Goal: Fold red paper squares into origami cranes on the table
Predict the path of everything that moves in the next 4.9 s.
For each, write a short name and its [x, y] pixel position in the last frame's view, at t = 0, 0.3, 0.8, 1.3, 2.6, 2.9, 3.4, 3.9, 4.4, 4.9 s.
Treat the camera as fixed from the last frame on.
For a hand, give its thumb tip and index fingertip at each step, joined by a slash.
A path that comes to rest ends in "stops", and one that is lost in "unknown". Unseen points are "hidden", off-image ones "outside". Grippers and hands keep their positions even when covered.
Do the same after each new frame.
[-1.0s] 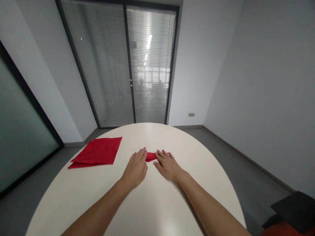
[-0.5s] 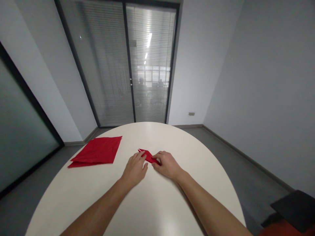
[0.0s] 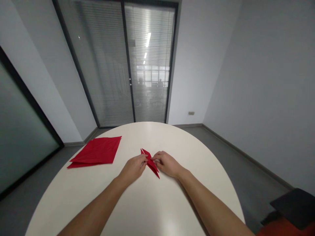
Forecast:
red origami crane: [150, 162] [151, 163] [151, 162] [150, 162] [150, 156] [148, 155] [150, 153] [149, 151] [150, 161] [152, 160]
left hand: [146, 162]/[149, 162] [147, 164]/[151, 163] [147, 162]/[150, 151] [147, 162]/[151, 154] [145, 158]/[150, 154] [143, 155]/[147, 153] [144, 156]/[148, 153] [144, 155]/[147, 151] [145, 154]/[148, 152] [147, 155]/[147, 150]
right hand: [156, 162]/[149, 161] [154, 162]/[151, 162] [154, 160]/[154, 161] [153, 160]/[151, 159] [154, 154]/[152, 155] [152, 159]/[148, 154] [154, 155]/[151, 151] [153, 154]/[151, 150] [154, 152]/[149, 152] [152, 154]/[151, 147]

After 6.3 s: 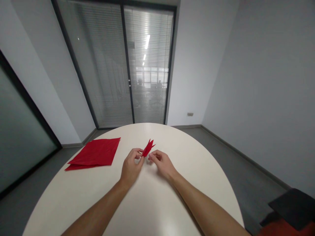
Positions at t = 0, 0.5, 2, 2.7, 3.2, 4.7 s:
red origami crane: [148, 149] [152, 150] [148, 154] stops
left hand: [142, 156]/[143, 157] [148, 160]/[149, 155] [146, 157]/[147, 157] [145, 158]/[145, 157] [147, 158]/[147, 158] [144, 156]/[147, 156]
right hand: [149, 155]/[149, 157] [148, 157]/[148, 155] [150, 157]/[150, 156] [152, 157]/[152, 155] [155, 159]/[150, 158] [152, 156]/[150, 154]

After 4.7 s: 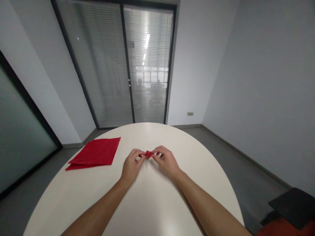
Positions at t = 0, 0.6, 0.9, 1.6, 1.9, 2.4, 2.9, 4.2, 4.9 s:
red origami crane: [149, 155] [149, 157] [150, 155] [151, 161] stops
right hand: [153, 155]/[150, 154] [151, 156]/[150, 157] [152, 154]/[151, 154] [154, 151]/[153, 149] [156, 149]/[154, 149] [156, 151]/[155, 151] [154, 153]/[153, 154] [155, 152]/[154, 151] [154, 155]/[151, 154]

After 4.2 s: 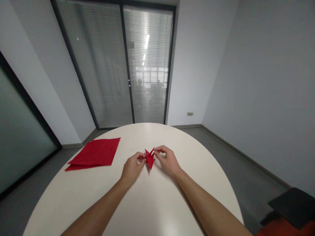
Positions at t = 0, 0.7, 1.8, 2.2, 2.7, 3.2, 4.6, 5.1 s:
red origami crane: [150, 159] [150, 160] [149, 157] [148, 156] [147, 155] [155, 143] [165, 129] [169, 132]
left hand: [145, 159]/[146, 158] [145, 159]/[146, 158] [145, 157]/[145, 154] [146, 157]/[144, 153] [145, 156]/[142, 152] [141, 157]/[142, 152] [141, 155]/[144, 149] [135, 154]/[135, 146]
right hand: [155, 152]/[154, 151] [154, 155]/[151, 154] [155, 152]/[155, 148] [154, 152]/[154, 150] [151, 159]/[151, 148] [159, 147]/[160, 144] [167, 134]/[169, 134] [168, 144]/[169, 144]

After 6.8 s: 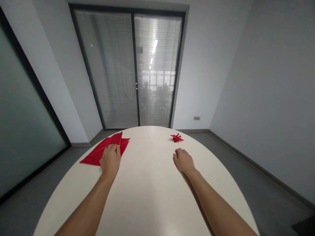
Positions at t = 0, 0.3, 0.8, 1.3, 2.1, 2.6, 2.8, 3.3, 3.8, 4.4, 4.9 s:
red paper square: [108, 149] [140, 150] [155, 170] [157, 173] [157, 172] [159, 171] stops
left hand: [119, 146]/[119, 146] [147, 156]/[148, 157] [158, 173]/[154, 159] [151, 168]/[151, 159] [153, 169]/[152, 158] [153, 168]/[152, 157] stops
right hand: [176, 154]/[176, 153] [176, 154]/[176, 153] [171, 150]/[169, 147] [154, 162]/[156, 155] [157, 162]/[159, 153] [165, 154]/[169, 147] [172, 147]/[175, 142] [172, 142]/[175, 139] [174, 141]/[175, 137] [175, 144]/[174, 141] [177, 142]/[176, 140]

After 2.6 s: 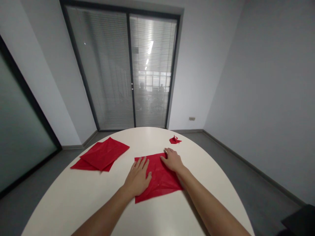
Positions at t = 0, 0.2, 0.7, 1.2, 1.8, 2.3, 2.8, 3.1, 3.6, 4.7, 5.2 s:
red origami crane: [175, 140] [175, 140] [173, 138] [174, 135] [172, 136] [169, 137] [171, 136] [172, 137] stops
right hand: [162, 156]/[165, 149] [169, 149]/[172, 143] [169, 144]/[171, 140] [171, 143]/[172, 138] [172, 145]/[171, 142] [173, 144]/[172, 141] [168, 137]/[172, 135] [171, 138]/[174, 137] [174, 136]/[175, 139] [172, 137]/[176, 140] [174, 136]/[178, 137]

